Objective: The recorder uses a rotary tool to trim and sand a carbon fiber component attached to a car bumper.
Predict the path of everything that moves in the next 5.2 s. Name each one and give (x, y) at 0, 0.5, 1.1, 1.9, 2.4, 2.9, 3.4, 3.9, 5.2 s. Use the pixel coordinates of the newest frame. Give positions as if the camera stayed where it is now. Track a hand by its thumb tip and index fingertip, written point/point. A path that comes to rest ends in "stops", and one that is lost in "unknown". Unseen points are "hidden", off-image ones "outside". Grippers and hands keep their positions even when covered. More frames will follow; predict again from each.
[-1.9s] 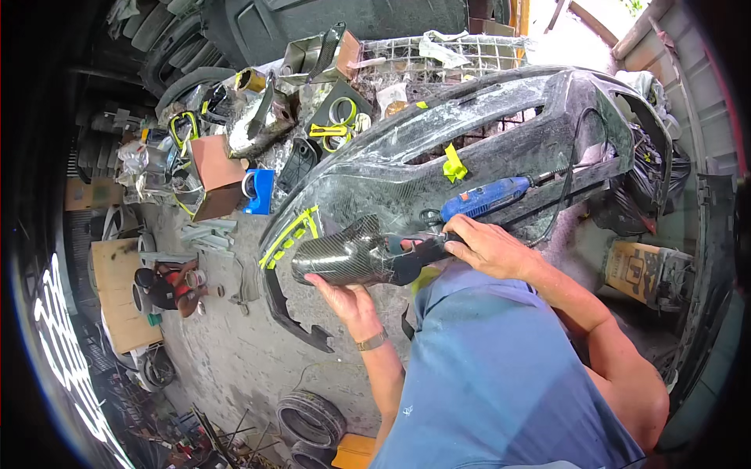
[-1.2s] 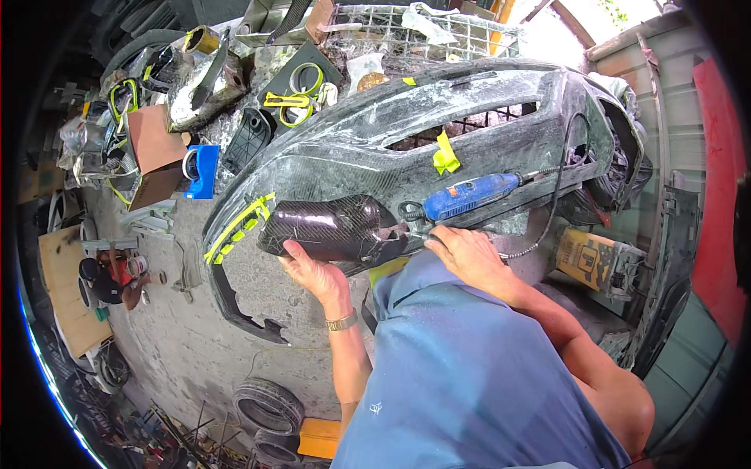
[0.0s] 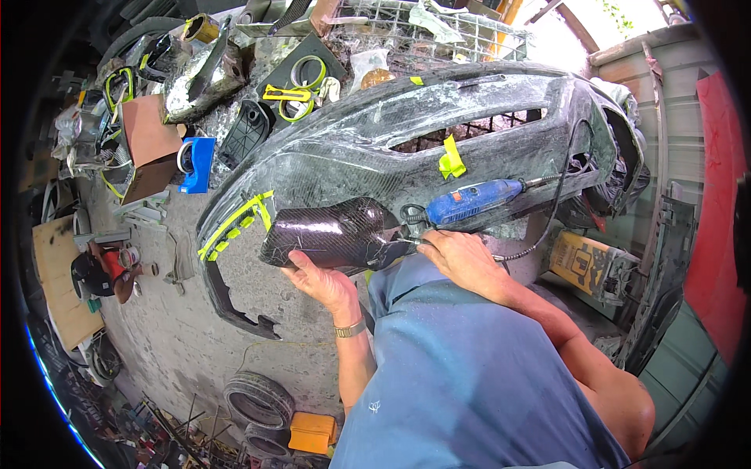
glossy black carbon fiber cover: (333, 236) (336, 239) (336, 238) (337, 237) (338, 238) (337, 238) (337, 236) (335, 236) (348, 232)
left hand: (290, 255)/(285, 239) (297, 265)/(295, 250) (298, 261)/(292, 248) (302, 262)/(290, 247) (301, 261)/(295, 249) (300, 262)/(297, 249) (301, 261)/(297, 249) (295, 261)/(292, 246) (304, 238)/(299, 226)

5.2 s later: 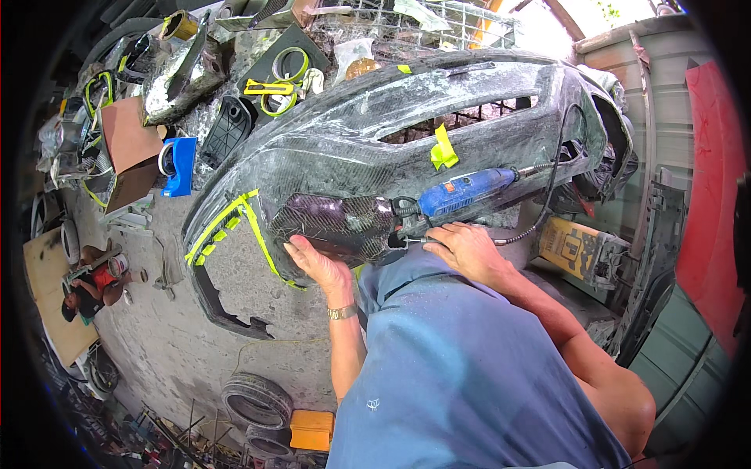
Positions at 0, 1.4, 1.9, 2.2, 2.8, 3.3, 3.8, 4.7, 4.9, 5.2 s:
glossy black carbon fiber cover: (338, 227) (321, 230) (301, 232) (312, 222) (334, 201) (285, 224) (284, 235) stops
rotary tool's black flex-shaft handpiece: (441, 242) (457, 216) (439, 228) (426, 260) (430, 268) (444, 263) (429, 269) (424, 262) stops
left hand: (293, 236)/(287, 224) (268, 244)/(282, 216) (252, 252)/(264, 218) (252, 232)/(269, 193) (304, 238)/(346, 203) (265, 264)/(280, 225) (263, 286)/(270, 236) stops
right hand: (429, 249)/(432, 237) (440, 220)/(452, 216) (428, 237)/(420, 213) (408, 285)/(393, 279) (408, 281)/(397, 274) (434, 278)/(434, 257) (418, 285)/(417, 263) (415, 279)/(406, 253) stops

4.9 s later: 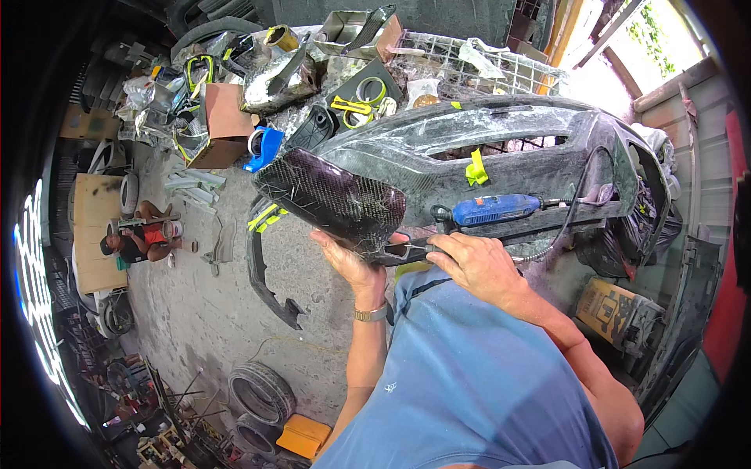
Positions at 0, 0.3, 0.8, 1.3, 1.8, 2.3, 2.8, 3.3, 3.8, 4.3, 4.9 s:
glossy black carbon fiber cover: (339, 204) (341, 204) (339, 206) (340, 207) (329, 207) (334, 213) (327, 223) (308, 241) (308, 240) (315, 212) (351, 215)
rotary tool's black flex-shaft handpiece: (444, 250) (444, 250) (443, 253) (443, 254) (448, 232) (457, 229) (451, 249) (422, 274) (420, 280) (443, 247) (429, 255)
left hand: (311, 234)/(327, 205) (312, 235)/(328, 206) (310, 236)/(327, 209) (312, 238)/(327, 212) (307, 235)/(338, 224) (331, 230)/(340, 228) (339, 225)/(344, 224) (324, 235)/(320, 216) (322, 232)/(318, 217) (290, 248)/(317, 212) (320, 241)/(344, 217)
right hand: (433, 259)/(432, 240) (433, 260)/(432, 242) (432, 264)/(434, 246) (431, 265)/(434, 247) (436, 241)/(438, 225) (445, 234)/(454, 229) (441, 257)/(437, 229) (410, 285)/(416, 267) (406, 289)/(411, 273) (424, 257)/(437, 244) (415, 256)/(401, 234)

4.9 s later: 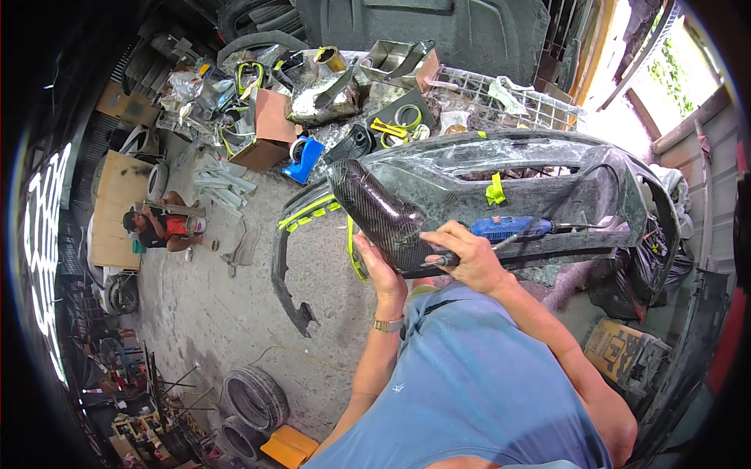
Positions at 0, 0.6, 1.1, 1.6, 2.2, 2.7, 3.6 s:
glossy black carbon fiber cover: (383, 218) (407, 219) (410, 239) (418, 229) (411, 219) (414, 229) (411, 228)
rotary tool's black flex-shaft handpiece: (448, 259) (495, 201) (495, 230) (470, 251) (457, 239) (460, 246) (452, 250)
left hand: (351, 237)/(375, 220) (370, 231)/(400, 220) (399, 228)/(399, 230) (400, 219)/(413, 227) (424, 258)/(400, 219) (423, 273)/(404, 229) (422, 274)/(407, 230)
right hand: (436, 260)/(425, 237) (480, 205)/(487, 198) (487, 235)/(479, 204) (459, 260)/(446, 241) (445, 250)/(442, 233) (448, 254)/(453, 240) (438, 258)/(441, 245)

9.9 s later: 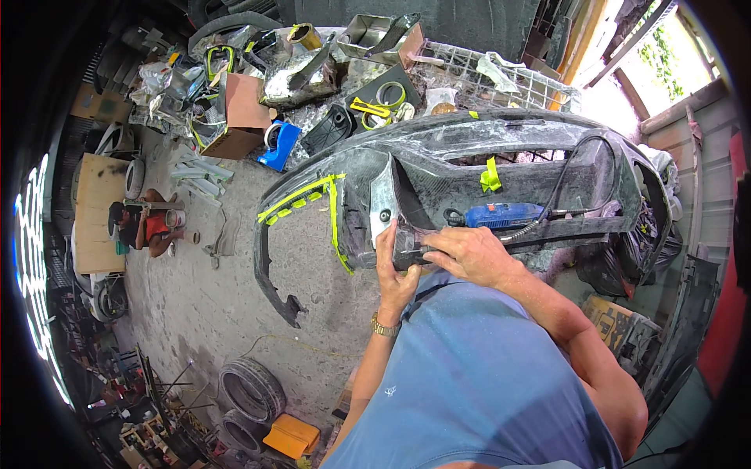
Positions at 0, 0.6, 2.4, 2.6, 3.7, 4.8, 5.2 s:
glossy black carbon fiber cover: (399, 216) (398, 215) (397, 219) (397, 219) (397, 221) (392, 220) (383, 220)
rotary tool's black flex-shaft handpiece: (440, 249) (442, 237) (437, 250) (437, 251) (432, 248) (424, 247) (419, 232)
left hand: (414, 265)/(395, 220) (413, 266)/(394, 221) (410, 265)/(390, 220) (410, 265)/(391, 220) (404, 264)/(384, 220) (399, 264)/(378, 222) (391, 265)/(364, 220)
right hand: (429, 257)/(429, 240) (429, 247)/(429, 231) (427, 261)/(427, 242) (427, 261)/(427, 242) (422, 257)/(422, 239) (414, 258)/(412, 240) (406, 243)/(407, 225)

